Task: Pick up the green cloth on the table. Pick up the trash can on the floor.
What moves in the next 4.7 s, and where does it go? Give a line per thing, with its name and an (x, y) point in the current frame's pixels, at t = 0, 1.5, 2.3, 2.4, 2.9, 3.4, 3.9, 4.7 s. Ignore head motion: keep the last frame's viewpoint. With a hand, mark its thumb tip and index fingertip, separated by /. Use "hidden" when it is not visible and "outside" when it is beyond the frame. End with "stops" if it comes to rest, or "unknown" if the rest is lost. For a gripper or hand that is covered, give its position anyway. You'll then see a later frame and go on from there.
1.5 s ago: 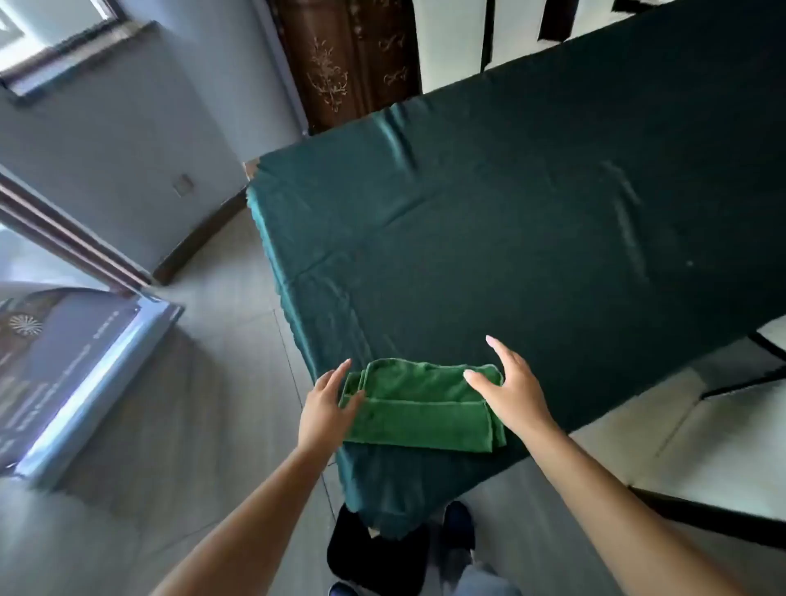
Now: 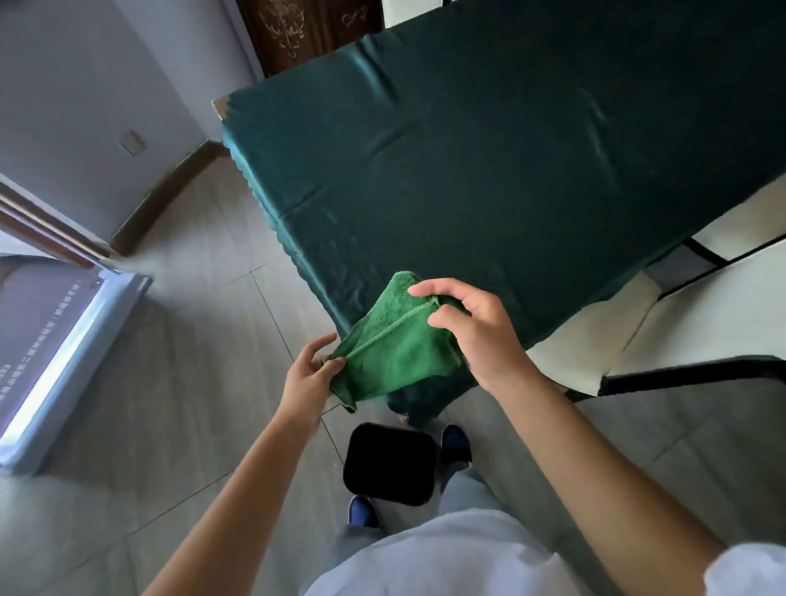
green cloth: (393, 344) outside outside outside outside outside (439, 589) (443, 533)
black plastic trash can: (391, 463) (391, 463) (391, 463) (391, 463) (391, 463) (391, 463) (391, 463) (379, 477)
left hand: (343, 366)/(340, 342) outside outside outside outside outside (375, 525)/(393, 497) (370, 491)/(375, 482)
right hand: (432, 317)/(412, 292) outside outside outside outside outside (447, 582)/(453, 574) (449, 528)/(452, 523)

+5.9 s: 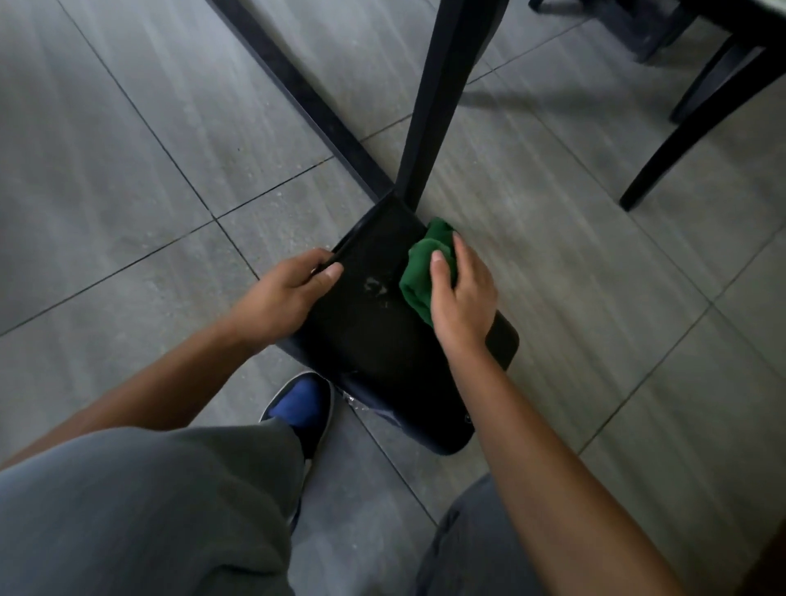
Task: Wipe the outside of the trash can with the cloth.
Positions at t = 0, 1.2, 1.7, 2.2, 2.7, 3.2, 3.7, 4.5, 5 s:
green cloth: (426, 268) (493, 265) (485, 246) (517, 268) (521, 314) (505, 252) (525, 289) (464, 263) (509, 335)
black plastic trash can: (393, 326) (424, 291) (445, 269) (445, 263) (442, 278) (433, 273) (443, 278) (445, 294) (439, 288)
left hand: (335, 262)/(350, 271) (393, 293)/(403, 274) (415, 225)/(429, 226) (405, 233)/(415, 238) (402, 230)/(413, 241) (406, 236)/(408, 239) (406, 233)/(413, 248) (437, 246)/(439, 261) (413, 234)/(417, 249)
right hand: (440, 254)/(460, 232) (480, 258)/(513, 248) (471, 262)/(485, 228) (507, 282)/(519, 260) (514, 323)/(529, 308) (496, 265)/(510, 243) (516, 301)/(534, 286) (441, 286)/(459, 247) (501, 328)/(527, 316)

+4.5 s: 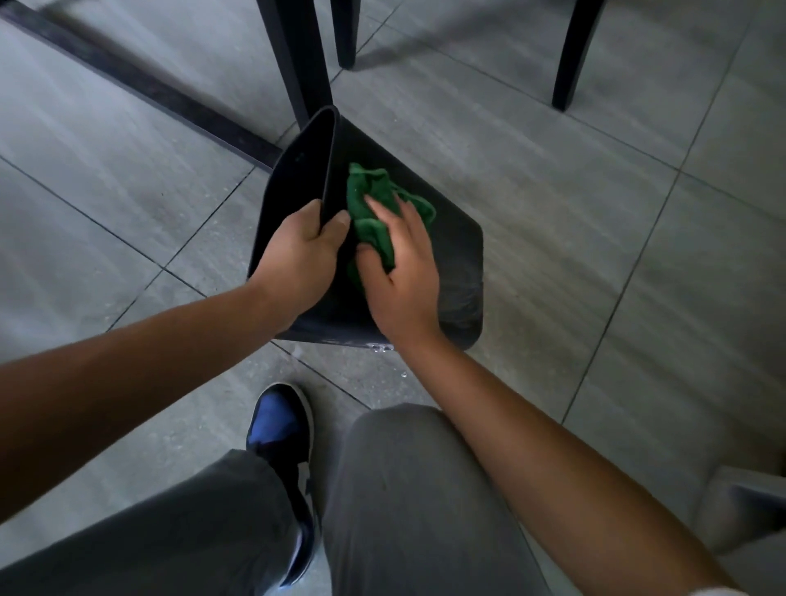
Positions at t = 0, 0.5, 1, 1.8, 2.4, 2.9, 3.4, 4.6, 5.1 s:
green cloth: (378, 215) (470, 273) (409, 241) (340, 192) (410, 195) (437, 209) (468, 226) (473, 257) (429, 263)
black plastic trash can: (366, 252) (362, 248) (355, 248) (353, 248) (359, 245) (366, 239) (369, 241) (376, 242) (384, 246)
left hand: (342, 208)/(352, 223) (317, 206)/(328, 219) (306, 209)/(316, 216) (303, 210)/(310, 233) (296, 212)/(307, 227) (313, 201)/(316, 230) (314, 205)/(322, 228) (335, 207)/(343, 224) (338, 209)/(349, 226)
right hand: (364, 246)/(368, 202) (458, 268)/(482, 248) (401, 237)/(424, 199) (339, 225)/(345, 181) (401, 221)/(412, 188) (427, 232)/(441, 203) (459, 243)/(472, 216) (469, 240)/(468, 216) (414, 248)/(430, 230)

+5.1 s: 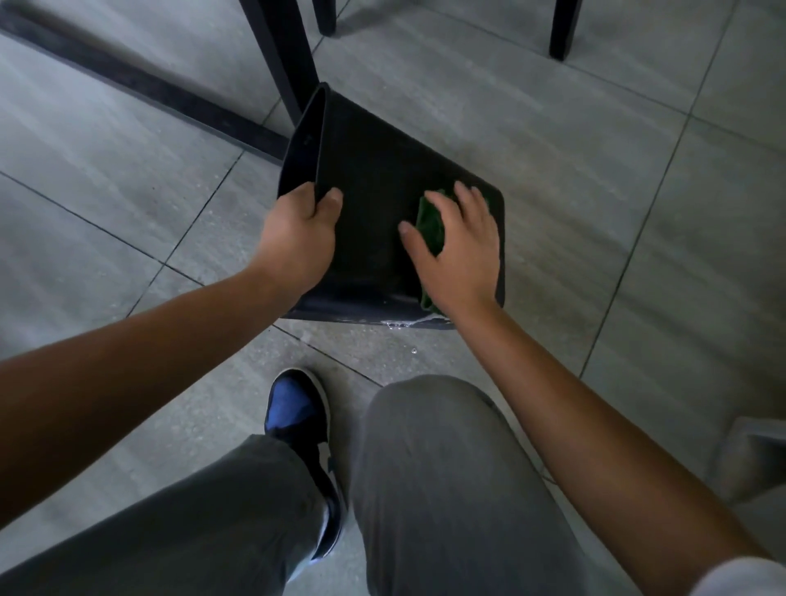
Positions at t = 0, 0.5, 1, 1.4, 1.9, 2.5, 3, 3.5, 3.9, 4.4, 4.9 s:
green cloth: (431, 234) (417, 226) (386, 225) (473, 234) (472, 263) (484, 246) (453, 233) (383, 178) (502, 258) (494, 267) (532, 252)
black plastic trash can: (383, 219) (387, 219) (388, 213) (373, 215) (374, 221) (382, 212) (387, 217) (410, 236) (394, 229) (400, 216) (393, 247)
left hand: (332, 184)/(345, 201) (325, 185)/(335, 206) (322, 184)/(332, 203) (305, 186)/(318, 203) (303, 189)/(315, 211) (321, 174)/(332, 188) (314, 178)/(324, 211) (341, 183)/(336, 221) (312, 182)/(316, 220) (397, 251)/(427, 174) (345, 143)/(363, 109)
right hand: (414, 219)/(429, 199) (415, 226)/(415, 193) (380, 226)/(377, 192) (478, 202)/(481, 174) (470, 228)/(471, 216) (490, 219)/(495, 207) (459, 216)/(456, 201) (383, 141)/(378, 120) (514, 235)/(512, 219) (507, 228)/(506, 203) (564, 224)/(569, 198)

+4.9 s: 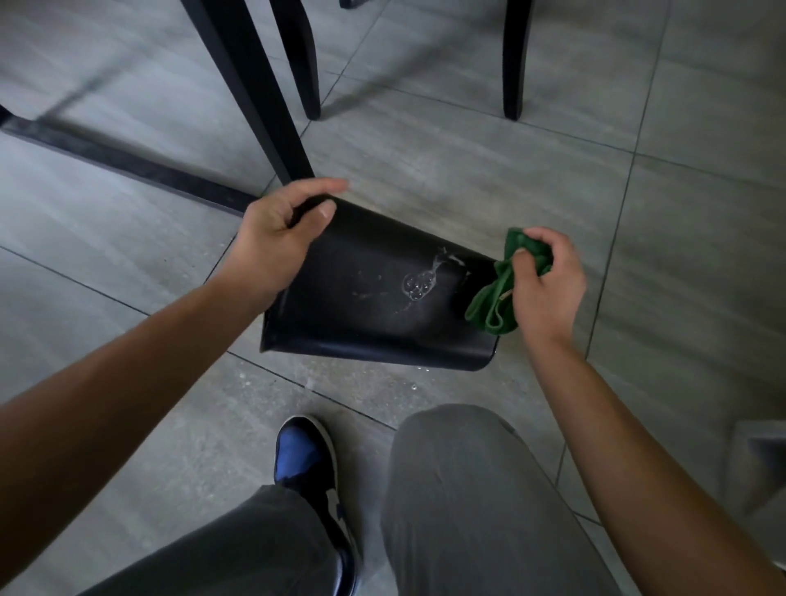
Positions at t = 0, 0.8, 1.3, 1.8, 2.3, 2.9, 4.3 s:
green cloth: (504, 283) (349, 235) (404, 235) (422, 245) (487, 275) (472, 260) (440, 256)
black plastic trash can: (378, 289) (375, 269) (370, 265) (376, 265) (378, 269) (378, 272) (357, 274)
left hand: (330, 209)/(343, 182) (300, 174)/(289, 156) (308, 174)/(296, 157) (311, 177)/(302, 157) (303, 183)/(293, 160) (291, 189)/(288, 167) (271, 200)/(292, 189)
right hand: (525, 256)/(526, 234) (338, 227)/(336, 195) (404, 214)/(399, 196) (419, 231)/(417, 208) (501, 248)/(501, 228) (491, 233)/(509, 253) (434, 275)/(439, 247)

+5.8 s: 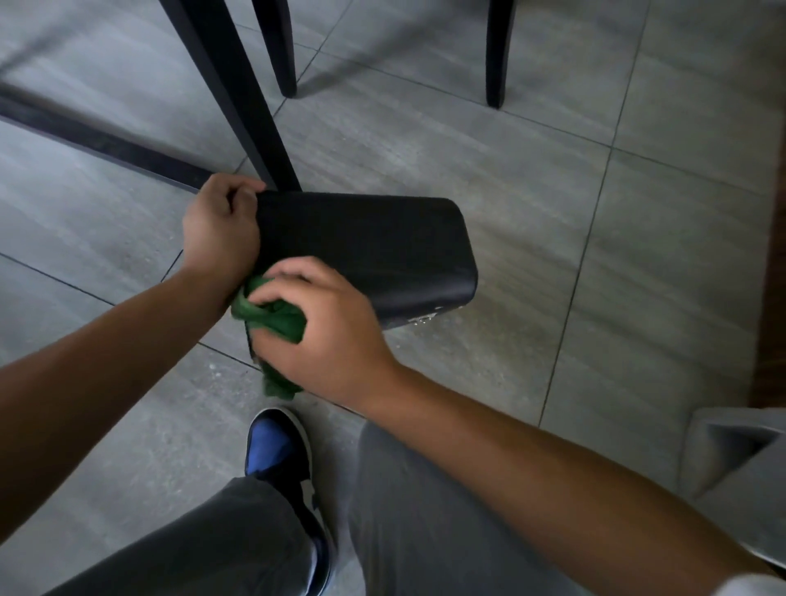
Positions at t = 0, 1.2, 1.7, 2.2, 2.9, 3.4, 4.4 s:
green cloth: (273, 329) (443, 263) (435, 256) (336, 255) (307, 268) (409, 259) (309, 263)
black plastic trash can: (362, 258) (297, 246) (326, 318) (322, 325) (329, 321) (331, 300) (343, 284)
left hand: (241, 188)/(261, 186) (289, 232)/(296, 193) (265, 215)/(271, 207) (255, 183)/(276, 209) (259, 197)/(261, 198) (277, 252)/(276, 236) (272, 246)/(267, 213)
right hand: (261, 332)/(260, 302) (449, 259)/(458, 244) (443, 246)/(448, 232) (334, 241)/(332, 219) (309, 280)/(299, 248) (411, 249)/(414, 236) (308, 282)/(301, 251)

